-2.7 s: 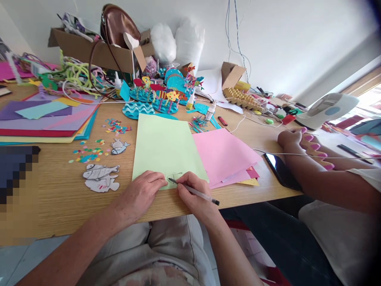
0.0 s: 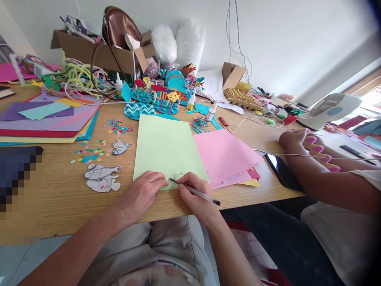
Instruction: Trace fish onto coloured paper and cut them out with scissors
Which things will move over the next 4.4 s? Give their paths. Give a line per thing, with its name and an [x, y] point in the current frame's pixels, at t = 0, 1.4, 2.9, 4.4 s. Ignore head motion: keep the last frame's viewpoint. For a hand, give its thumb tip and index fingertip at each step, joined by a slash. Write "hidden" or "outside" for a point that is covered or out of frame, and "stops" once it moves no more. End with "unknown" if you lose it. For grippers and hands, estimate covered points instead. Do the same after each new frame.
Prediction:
clear pen with black ends: [195, 191] [196, 192] [194, 191] [222, 191]
left hand: [152, 187]/[168, 186] [153, 187]/[169, 187] [153, 186]/[169, 186] [121, 174]/[119, 159]
right hand: [181, 186]/[178, 186] [181, 186]/[178, 186] [181, 185]/[177, 186] [212, 183]/[211, 173]

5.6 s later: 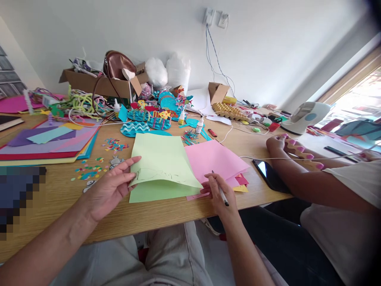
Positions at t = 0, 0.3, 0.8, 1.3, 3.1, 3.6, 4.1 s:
clear pen with black ends: [221, 191] [215, 184] [248, 181] [253, 192] [178, 156] [176, 169] [178, 156]
light green sheet with fish drawings: [163, 160] [169, 168] [206, 177] [216, 181] [213, 163] stops
blank light green sheet: [160, 191] [160, 191] [160, 191] [160, 191] hidden hidden [129, 151]
left hand: [137, 175]/[141, 158] [139, 178]/[145, 160] [140, 173]/[143, 159] [138, 155]/[138, 147] unknown
right hand: [211, 177]/[204, 177] [203, 174]/[200, 172] [230, 174]/[235, 169] [239, 186]/[242, 181] [175, 175]/[174, 176] [176, 152]/[167, 160] [163, 154]/[157, 156]

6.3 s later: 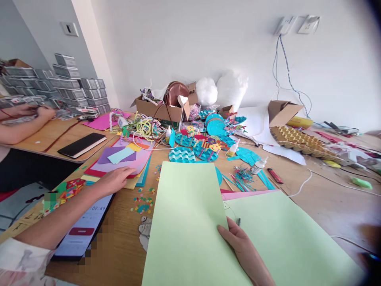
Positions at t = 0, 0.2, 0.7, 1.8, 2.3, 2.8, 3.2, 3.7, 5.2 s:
blank light green sheet: [187, 221] [188, 221] [192, 219] [196, 220] [182, 222] [188, 221] [192, 219] [194, 219] [184, 215]
left hand: [123, 178]/[137, 171] [125, 177]/[133, 171] [124, 170]/[133, 164] [128, 179]/[133, 174] [130, 178]/[133, 175] unknown
right hand: [218, 223]/[211, 210] [216, 222]/[208, 211] [217, 220]/[209, 210] [223, 224]/[214, 212] [212, 230]/[203, 215] [217, 226]/[209, 210] [222, 224]/[214, 208] [224, 224]/[216, 210] [207, 210]/[199, 200]

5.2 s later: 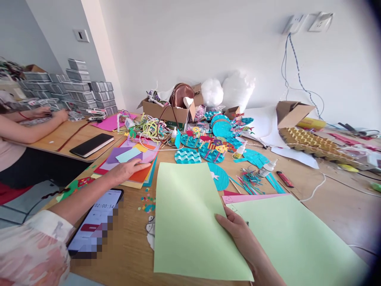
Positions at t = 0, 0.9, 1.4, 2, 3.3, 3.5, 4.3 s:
blank light green sheet: [190, 216] [195, 225] [195, 225] [195, 226] stops
right hand: [214, 212]/[206, 202] [223, 222]/[214, 208] [224, 223]/[213, 210] stops

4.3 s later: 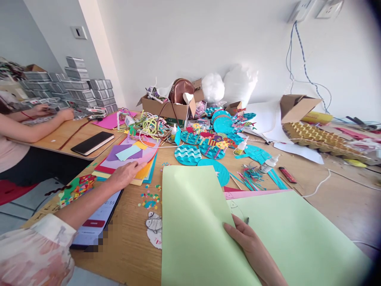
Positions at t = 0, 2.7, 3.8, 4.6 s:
blank light green sheet: [197, 222] [132, 174] hidden hidden
right hand: [224, 219]/[214, 208] [154, 171]/[153, 170] [161, 194]/[158, 190] [153, 188]/[151, 181]

